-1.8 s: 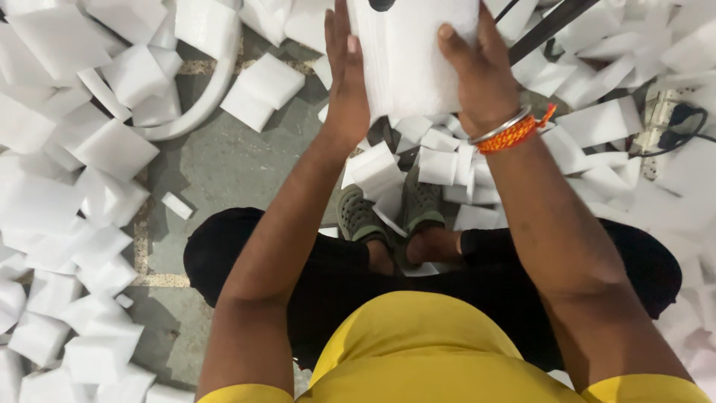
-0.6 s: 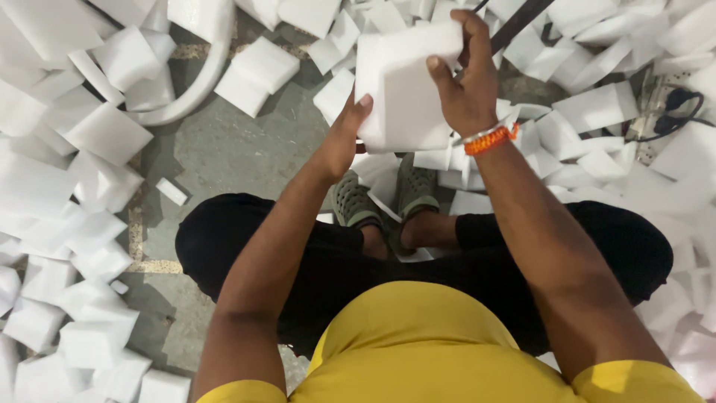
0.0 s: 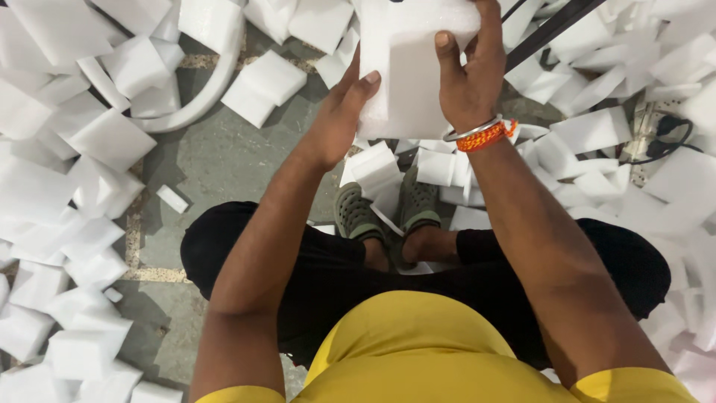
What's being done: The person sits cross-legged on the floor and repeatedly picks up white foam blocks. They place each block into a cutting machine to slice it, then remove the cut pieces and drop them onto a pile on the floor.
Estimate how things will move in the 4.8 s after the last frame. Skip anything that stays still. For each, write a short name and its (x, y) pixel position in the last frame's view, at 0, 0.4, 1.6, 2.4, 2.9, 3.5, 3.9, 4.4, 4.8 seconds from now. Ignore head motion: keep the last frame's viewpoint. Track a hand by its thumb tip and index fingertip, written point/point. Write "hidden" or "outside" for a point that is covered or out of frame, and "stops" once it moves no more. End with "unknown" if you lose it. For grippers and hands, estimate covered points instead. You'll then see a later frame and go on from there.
white foam corner block: (412, 69) (408, 85) (359, 48) (150, 109) hidden hidden hidden hidden hidden
L-shaped white foam piece: (371, 169) (371, 169) (371, 169) (371, 169) (371, 169) (392, 113) (476, 52) (530, 44) (522, 48)
small square white foam block: (346, 110) (346, 110) (346, 110) (346, 110) (346, 110) (346, 110) (346, 110) (346, 110) (379, 125)
left hand: (372, 81)/(360, 45) (373, 117)/(347, 38) (323, 70)/(350, 59) (145, 139)/(118, 132) outside/(33, 302) (341, 143)/(325, 112) (355, 144)/(338, 107) (360, 150)/(344, 111) (393, 151)/(358, 130)
right hand: (439, 41)/outside (428, 29)/outside (390, 54)/outside (448, 117)/(445, 103) (396, 158)/(399, 132) (404, 168)/(402, 147) (496, 130)/(475, 120) (520, 132)/(489, 114) (519, 130)/(498, 120)

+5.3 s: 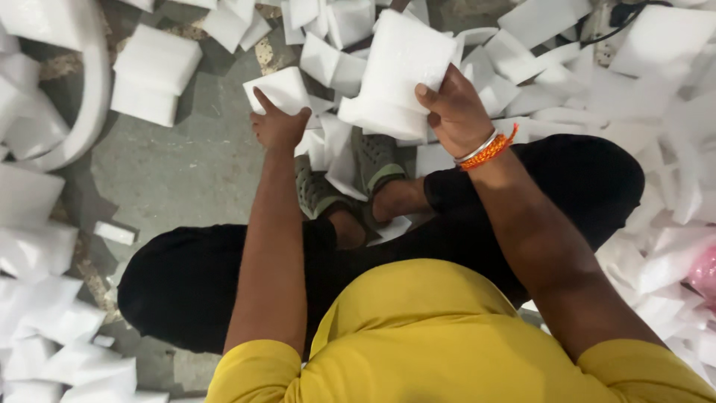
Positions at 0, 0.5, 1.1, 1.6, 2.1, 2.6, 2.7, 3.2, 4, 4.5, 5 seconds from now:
L-shaped white foam piece: (401, 78) (405, 115) (391, 128) (372, 162) (339, 181) (280, 221) (288, 176) (167, 250) outside (8, 111) (318, 73)
small square white foam block: (279, 93) (297, 127) (271, 96) (293, 91) (280, 104) (255, 151) (244, 172) stops
left hand: (308, 114)/(253, 89) (318, 152)/(279, 110) (308, 107)/(246, 94) (339, 88)/(268, 75) (323, 115)/(262, 90) (293, 90)/(315, 96) (308, 98)/(309, 79) (299, 135)/(252, 104) outside (232, 90)/(208, 57) (294, 108)/(269, 75)
right hand: (420, 85)/(413, 55) (455, 58)/(415, 59) (427, 103)/(406, 60) (434, 103)/(420, 41) (412, 117)/(397, 63) (408, 136)/(397, 102) (407, 137)/(388, 93) (367, 94)/(377, 37) outside outside (346, 54)/outside

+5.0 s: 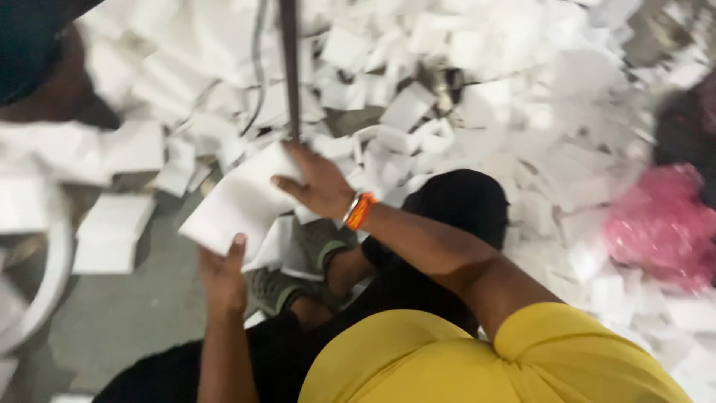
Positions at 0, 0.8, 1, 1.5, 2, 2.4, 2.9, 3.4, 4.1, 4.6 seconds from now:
L-shaped white foam piece: (244, 204) (312, 210) (331, 163) (326, 185) (289, 222) (276, 232) (268, 219) (200, 133) (201, 170) (247, 210)
small square white foam block: (206, 288) (206, 288) (206, 288) (226, 281) outside outside (55, 361) (24, 212) (31, 276) outside
left hand: (242, 234)/(218, 216) (253, 232)/(257, 229) (239, 249)/(204, 254) (266, 246)/(230, 247) (242, 257)/(228, 229) (253, 269)/(214, 229) (228, 242)/(196, 216) (105, 155)/(117, 127) (126, 195)/(123, 155) (218, 245)/(172, 212)
right hand: (274, 184)/(284, 138) (333, 213)/(319, 179) (336, 171)/(337, 145) (329, 185)/(330, 161) (301, 223)/(304, 179) (292, 230)/(290, 180) (279, 211)/(270, 171) (208, 108)/(183, 85) (215, 155)/(206, 106) (260, 191)/(245, 169)

